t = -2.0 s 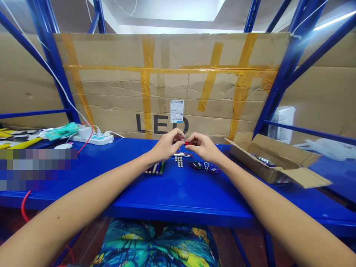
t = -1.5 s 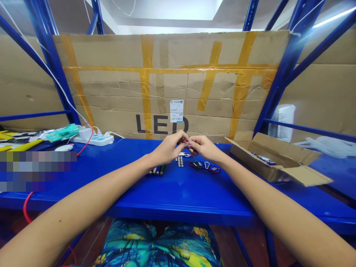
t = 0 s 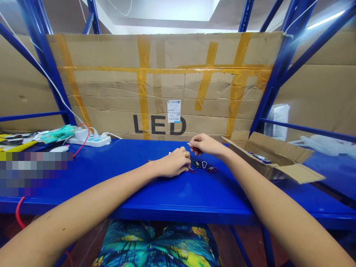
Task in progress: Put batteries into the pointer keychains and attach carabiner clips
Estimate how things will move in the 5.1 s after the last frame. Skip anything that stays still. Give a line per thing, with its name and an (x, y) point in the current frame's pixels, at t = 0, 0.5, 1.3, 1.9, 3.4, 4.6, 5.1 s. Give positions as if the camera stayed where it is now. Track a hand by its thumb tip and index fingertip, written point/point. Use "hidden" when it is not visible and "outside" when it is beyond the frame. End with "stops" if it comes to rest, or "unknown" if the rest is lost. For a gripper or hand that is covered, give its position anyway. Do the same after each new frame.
red pointer keychain: (194, 148) (194, 147) (188, 143) (189, 142) (184, 143) (186, 140) (194, 132)
red carabiner clip: (191, 170) (187, 141) (182, 145) (183, 144) (181, 141) (181, 138) (182, 138)
left hand: (189, 169)/(188, 171) (185, 140)/(184, 143) (185, 144)/(183, 146) (184, 143)/(182, 145) (178, 140)/(175, 145) (177, 139)/(176, 144) (183, 141)/(182, 143)
right hand: (187, 144)/(191, 148) (189, 143)/(190, 145) (186, 145)/(187, 149) (185, 144)/(185, 148) (185, 145)/(181, 144) (183, 142)/(184, 142) (187, 134)/(190, 132)

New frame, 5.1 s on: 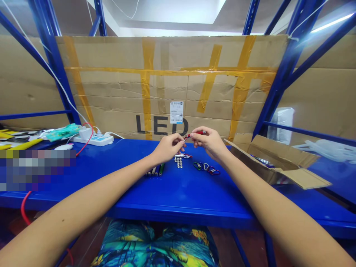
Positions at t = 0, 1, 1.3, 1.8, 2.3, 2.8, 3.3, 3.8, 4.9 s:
red pointer keychain: (197, 133) (182, 148) (182, 149) (184, 149) (184, 147) stops
red carabiner clip: (185, 139) (196, 159) (195, 160) (195, 159) hidden hidden hidden hidden hidden
left hand: (185, 143)/(184, 144) (165, 122)/(182, 133) (167, 122)/(183, 133) (168, 123)/(184, 135) (168, 123)/(183, 135) (168, 123)/(183, 135) (168, 123)/(183, 135) (168, 124)/(183, 135) (165, 121)/(184, 131)
right hand: (190, 135)/(193, 133) (183, 151)/(190, 154) (183, 151)/(188, 155) (185, 149)/(183, 153) (187, 145)/(185, 153) (186, 146)/(190, 153) (186, 146)/(191, 153) (188, 143)/(190, 151) (188, 144)/(190, 152)

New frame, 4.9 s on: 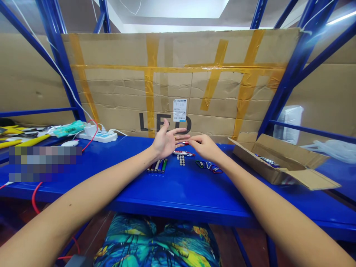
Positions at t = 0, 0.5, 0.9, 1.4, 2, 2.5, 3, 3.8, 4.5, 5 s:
red pointer keychain: (186, 143) (186, 145) (184, 142) (182, 147) (181, 150) (182, 150) (184, 151) stops
red carabiner clip: hidden (193, 147) (194, 143) (190, 151) (190, 153) (190, 153) (189, 153) hidden hidden hidden
green pointer keychain: (164, 166) (164, 166) (164, 166) (164, 166) (164, 166) (164, 166) (164, 166) (166, 169) (195, 155) (193, 154)
left hand: (168, 119)/(187, 129) (187, 146)/(187, 144) (180, 142)/(183, 141) (179, 145)/(180, 145) (178, 148)/(179, 149) (178, 149)/(180, 150) (174, 150)/(175, 151) (168, 155)/(167, 155) (177, 156)/(178, 157) (180, 160)/(182, 163)
right hand: (191, 142)/(192, 150) (192, 150)/(190, 141) (193, 145)/(194, 143) (193, 149)/(190, 150) (191, 152)/(189, 153) (192, 151)/(189, 153) (191, 149)/(186, 151) (173, 165)/(165, 166) (202, 163)/(193, 154) (198, 160)/(193, 156)

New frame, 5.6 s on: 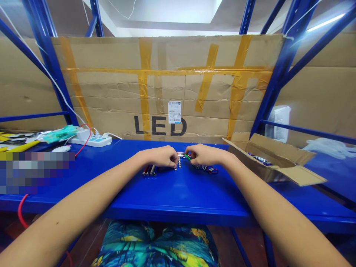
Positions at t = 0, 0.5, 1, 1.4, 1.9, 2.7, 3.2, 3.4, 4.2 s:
green pointer keychain: (188, 156) (187, 152) (185, 152) (184, 150) (187, 153) (185, 154) (187, 151) (187, 150) (187, 153)
silver button battery: (176, 168) (175, 164) (178, 150) (182, 147) hidden hidden hidden hidden hidden
silver button battery: hidden hidden hidden hidden (177, 164) (176, 158) (185, 150) (185, 150) hidden
left hand: (175, 166)/(175, 168) (171, 166)/(174, 167) (175, 153)/(177, 155) (180, 149)/(182, 151) (173, 164)/(177, 167) (172, 162)/(173, 163) (184, 153)/(185, 155) (184, 154)/(185, 155) (174, 163)/(175, 165)
right hand: (194, 162)/(188, 159) (191, 156)/(190, 156) (190, 157)/(189, 156) (187, 156)/(183, 155) (193, 157)/(187, 157) stops

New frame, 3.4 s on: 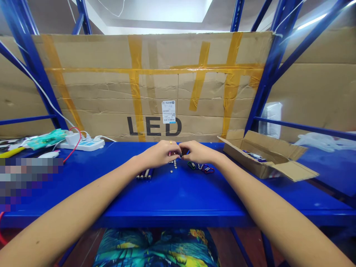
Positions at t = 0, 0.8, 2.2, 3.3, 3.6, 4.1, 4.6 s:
left hand: (179, 154)/(180, 156) (169, 165)/(171, 167) (164, 156)/(164, 158) (177, 145)/(176, 147) (178, 146)/(177, 148) (177, 150)/(178, 152) (180, 149)/(183, 152)
right hand: (186, 157)/(180, 157) (187, 159)/(182, 158) (182, 157)/(180, 157) (180, 146)/(180, 148) (180, 146)/(180, 150) (178, 150)/(184, 155) (182, 150)/(183, 154)

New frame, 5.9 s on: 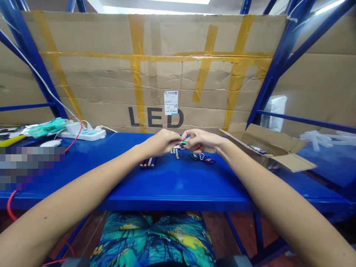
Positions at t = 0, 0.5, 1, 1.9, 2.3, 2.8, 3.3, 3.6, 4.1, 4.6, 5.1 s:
green pointer keychain: (184, 143) (183, 140) (185, 142) (172, 123) (158, 127) (173, 138) (174, 137) (177, 133) (177, 136) (181, 139) (186, 140)
green carabiner clip: (193, 156) (193, 156) (193, 156) (185, 150) (183, 147) (183, 139) (181, 135) (182, 133) (180, 135) (189, 132) (188, 128)
left hand: (180, 141)/(182, 145) (179, 139)/(181, 142) (179, 142)/(181, 145) (167, 118)/(161, 122) (163, 117)/(162, 118) (182, 137)/(181, 138) (180, 137)/(180, 139) (178, 132)/(176, 133) (178, 135)/(178, 139) (171, 131)/(171, 134) (184, 142)/(181, 135)
right hand: (186, 148)/(184, 140) (182, 144)/(187, 137) (186, 146)/(190, 139) (189, 159)/(193, 157) (183, 148)/(187, 150) (177, 139)/(182, 139) (181, 135)/(185, 142) (184, 134)/(184, 141) (182, 137)/(181, 144) (190, 129)/(190, 135) (187, 124)/(186, 129)

